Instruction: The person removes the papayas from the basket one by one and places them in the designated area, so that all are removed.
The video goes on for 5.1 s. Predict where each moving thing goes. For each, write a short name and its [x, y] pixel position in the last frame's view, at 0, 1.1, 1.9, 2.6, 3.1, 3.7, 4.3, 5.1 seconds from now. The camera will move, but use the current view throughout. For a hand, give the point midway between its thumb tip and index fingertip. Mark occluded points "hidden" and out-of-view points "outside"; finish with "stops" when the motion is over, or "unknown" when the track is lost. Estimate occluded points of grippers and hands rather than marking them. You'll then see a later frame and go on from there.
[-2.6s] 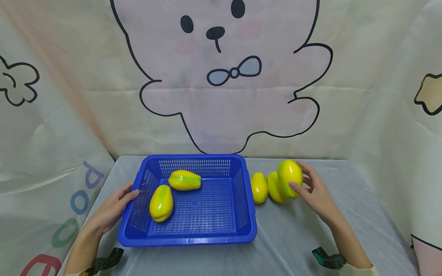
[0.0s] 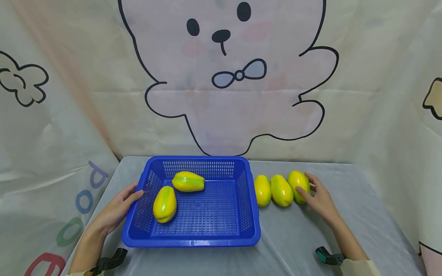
right hand: [305, 180] [308, 178] [309, 176] [298, 172] [284, 173] [260, 176] [237, 181] [216, 178]

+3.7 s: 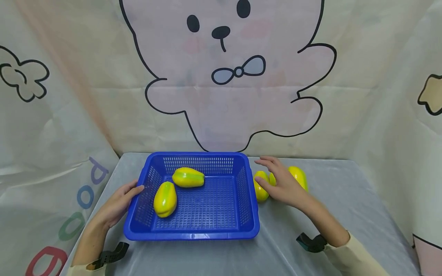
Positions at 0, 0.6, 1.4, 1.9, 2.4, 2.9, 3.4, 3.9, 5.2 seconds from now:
right hand: [259, 172] [236, 177] [215, 173] [207, 172] [198, 175] [191, 176] [183, 179] [178, 181] [184, 181]

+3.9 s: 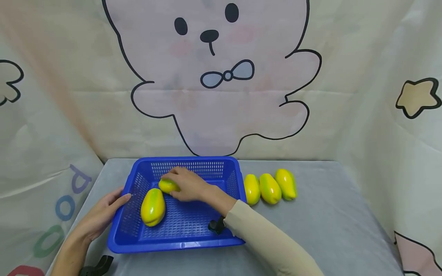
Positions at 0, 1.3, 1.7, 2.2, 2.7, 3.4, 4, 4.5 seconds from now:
yellow-green papaya: [173, 185] [176, 186] [176, 188] [178, 190] [182, 189] [189, 186] [201, 184] [212, 186]
right hand: [167, 186] [173, 187] [174, 189] [175, 190] [179, 189] [187, 186] [199, 182] [212, 182]

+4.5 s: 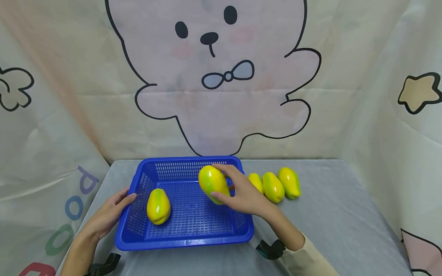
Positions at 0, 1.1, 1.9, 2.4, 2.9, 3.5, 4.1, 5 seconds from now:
yellow-green papaya: [214, 185] [247, 187] [266, 195] [268, 207] [265, 214] [266, 220] stops
right hand: [214, 181] [253, 184] [273, 191] [274, 202] [271, 208] stops

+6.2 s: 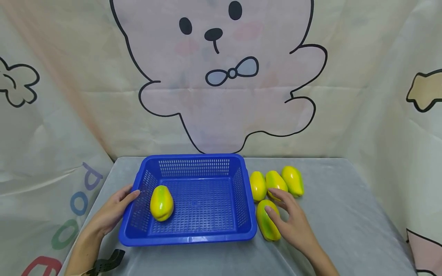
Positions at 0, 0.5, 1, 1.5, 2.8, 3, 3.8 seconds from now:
right hand: [271, 199] [261, 194] [251, 190] [235, 186] [207, 186] [201, 186] [188, 187]

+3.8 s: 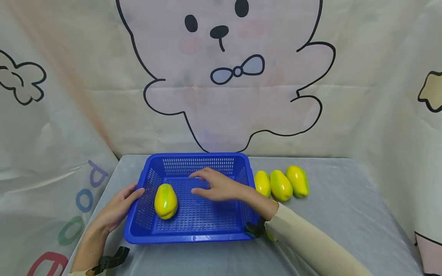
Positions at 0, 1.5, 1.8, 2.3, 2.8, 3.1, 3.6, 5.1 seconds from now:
yellow-green papaya: [166, 202] [166, 202] [166, 201] [167, 200] [170, 200] [171, 198] [173, 194] [199, 194]
right hand: [192, 186] [168, 190] [167, 194] [165, 194] [164, 195] [165, 194] [168, 190] [197, 190]

